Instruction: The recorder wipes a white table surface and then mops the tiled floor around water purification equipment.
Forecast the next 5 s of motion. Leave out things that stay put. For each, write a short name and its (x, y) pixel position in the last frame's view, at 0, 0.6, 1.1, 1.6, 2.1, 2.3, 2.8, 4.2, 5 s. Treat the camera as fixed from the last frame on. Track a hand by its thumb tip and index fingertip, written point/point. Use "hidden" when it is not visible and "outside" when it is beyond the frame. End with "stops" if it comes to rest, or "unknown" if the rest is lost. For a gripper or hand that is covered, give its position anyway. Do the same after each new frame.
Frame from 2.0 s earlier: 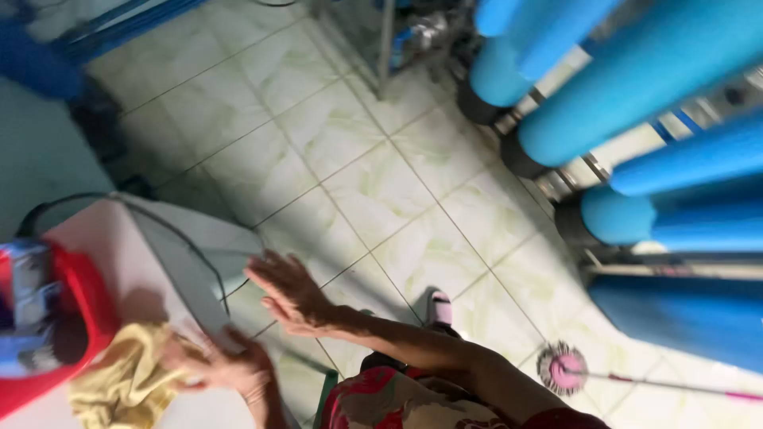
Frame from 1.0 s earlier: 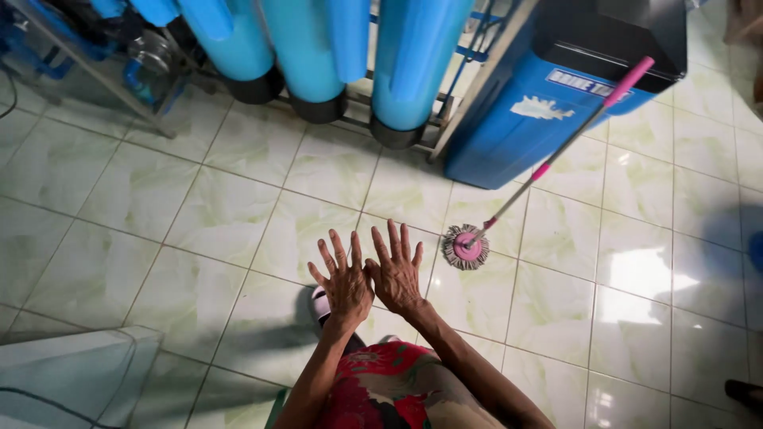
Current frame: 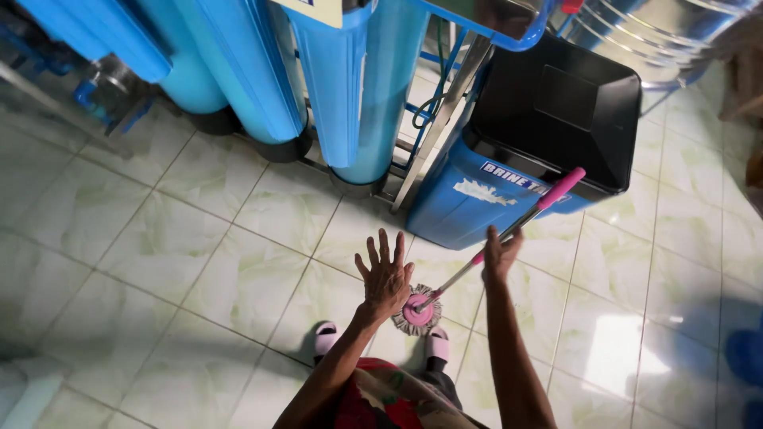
pink spin mop: (479, 257) (409, 295) (274, 348) (239, 368) (215, 371) (154, 367) (135, 333) outside outside
left hand: (411, 266)/(398, 232) (426, 308)/(405, 292) (232, 416)/(269, 376) (254, 388)/(260, 379) (223, 412)/(232, 411) (161, 416)/(170, 412) (127, 368)/(134, 367) outside outside
right hand: (490, 225)/(518, 223) (411, 264)/(414, 257) outside outside outside outside (131, 375)/(135, 379) outside outside

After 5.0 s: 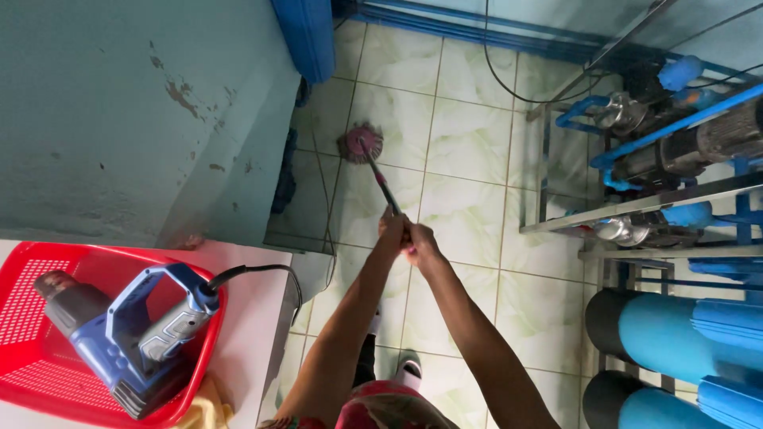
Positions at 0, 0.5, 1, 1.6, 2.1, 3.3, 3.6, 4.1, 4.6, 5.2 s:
pink spin mop: (380, 180) (374, 236) (364, 256) (364, 208) (405, 280) (447, 227) (459, 265) (493, 213) (529, 182) (543, 105)
left hand: (406, 217)/(404, 215) (393, 289)/(391, 277) (392, 334)/(383, 313) (386, 248)/(386, 251) (415, 341)/(418, 334) (460, 283)/(454, 274) (466, 316)/(466, 314) (495, 264)/(495, 253) (532, 228)/(528, 218) (537, 144)/(541, 152)
right hand: (405, 221)/(405, 225) (397, 296)/(395, 311) (388, 320)/(376, 325) (387, 253)/(384, 263) (424, 345)/(415, 357) (468, 293)/(463, 283) (478, 332)/(475, 321) (507, 267)/(503, 259) (547, 234)/(540, 225) (553, 146)/(548, 146)

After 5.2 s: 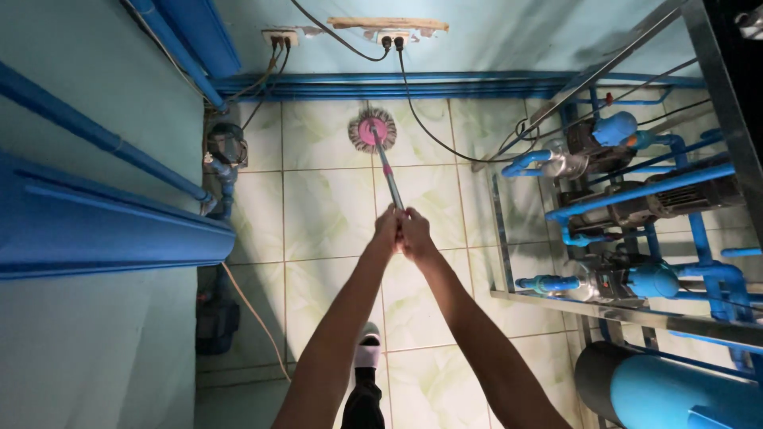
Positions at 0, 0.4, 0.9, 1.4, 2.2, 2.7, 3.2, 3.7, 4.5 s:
pink spin mop: (386, 170) (380, 181) (365, 252) (346, 211) (329, 113) (328, 179) (318, 240) (300, 191) (295, 102)
left hand: (396, 204)/(401, 211) (391, 225)/(394, 227) (380, 306)/(391, 308) (371, 257)/(372, 254) (347, 149)/(352, 151) (345, 231)/(343, 222) (338, 288)/(340, 277) (320, 232)/(330, 234) (318, 136)/(322, 138)
right hand: (400, 212)/(396, 212) (396, 226)/(399, 219) (391, 318)/(391, 304) (373, 259)/(368, 253) (347, 155)/(345, 148) (343, 231)/(339, 224) (336, 295)/(331, 290) (321, 236)/(321, 234) (319, 135)/(316, 133)

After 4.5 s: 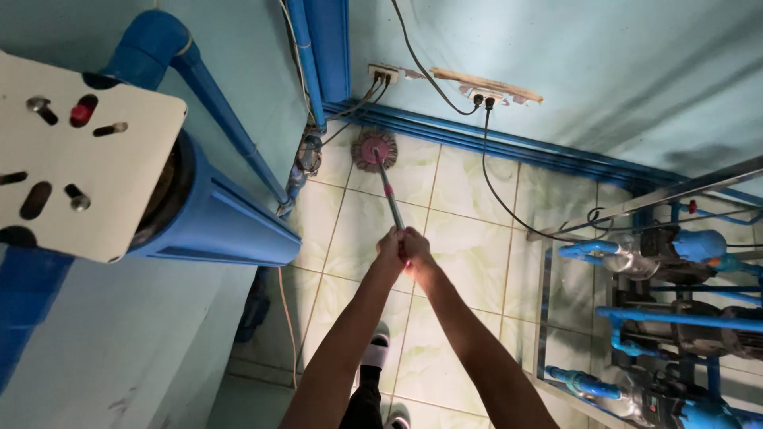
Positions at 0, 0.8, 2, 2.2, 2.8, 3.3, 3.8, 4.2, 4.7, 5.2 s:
pink spin mop: (389, 191) (375, 256) (362, 233) (356, 231) (308, 274) (318, 295) (307, 287) (305, 320) (283, 307) (296, 362)
left hand: (398, 225)/(401, 228) (391, 318)/(387, 309) (381, 292)/(382, 281) (375, 288)/(373, 279) (332, 329)/(330, 318) (344, 353)/(344, 338) (340, 351)/(339, 335) (344, 370)/(343, 358) (323, 368)/(323, 353) (347, 419)/(339, 403)
right hand: (401, 233)/(399, 231) (396, 321)/(394, 311) (384, 294)/(380, 286) (377, 292)/(374, 283) (334, 333)/(330, 329) (345, 368)/(342, 357) (338, 346)/(332, 344) (343, 387)/(338, 376) (316, 369)/(311, 361) (350, 428)/(344, 410)

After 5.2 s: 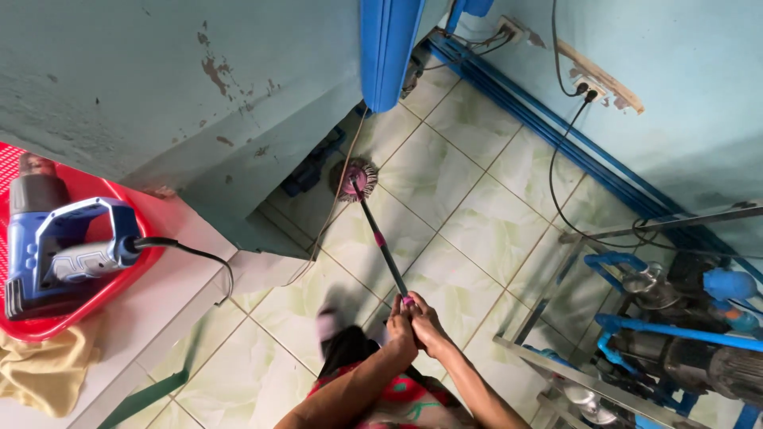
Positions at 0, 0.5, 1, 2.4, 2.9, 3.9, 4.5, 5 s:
pink spin mop: (379, 240) (372, 217) (355, 249) (348, 252) (384, 322) (457, 282) (494, 265) (518, 251)
left hand: (403, 305)/(397, 293) (389, 285)/(386, 273) (383, 312)/(378, 299) (350, 312)/(357, 303) (358, 393)/(366, 376) (446, 343)/(448, 337) (484, 324)/(487, 321) (504, 307)/(501, 298)
right hand: (412, 303)/(407, 292) (391, 272)/(387, 264) (387, 314)/(382, 302) (352, 315)/(356, 303) (365, 401)/(371, 385) (446, 352)/(452, 341) (487, 332)/(492, 321) (510, 311)/(511, 305)

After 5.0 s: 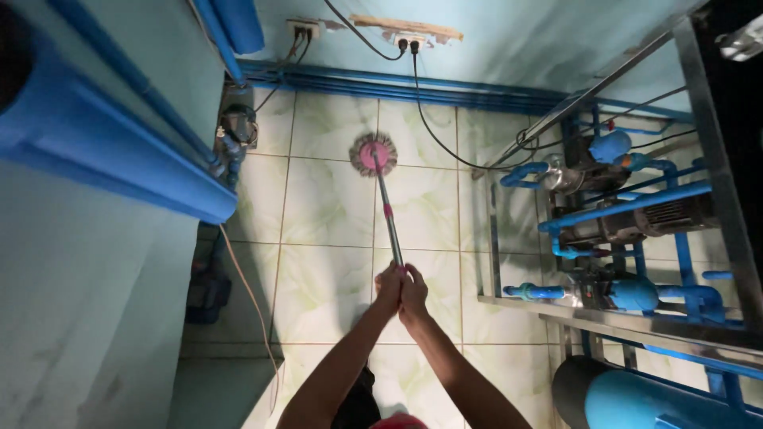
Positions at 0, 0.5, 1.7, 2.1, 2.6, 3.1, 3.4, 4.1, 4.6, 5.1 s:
pink spin mop: (387, 211) (395, 144) (447, 313) (471, 297) (489, 243) (474, 293) (464, 334) (467, 265) (436, 346) (414, 410)
left hand: (400, 268)/(397, 259) (405, 193)/(409, 192) (456, 383)/(445, 368) (477, 365)/(471, 353) (491, 296)/(484, 281) (482, 362)/(475, 342) (469, 411)/(460, 387) (467, 314)/(467, 297) (437, 409)/(431, 384) outside
right hand: (404, 271)/(404, 263) (408, 197)/(410, 191) (462, 400)/(462, 384) (481, 375)/(477, 361) (493, 296)/(496, 285) (483, 366)/(479, 356) outside/(476, 412) (474, 320)/(469, 314) outside/(441, 414) outside

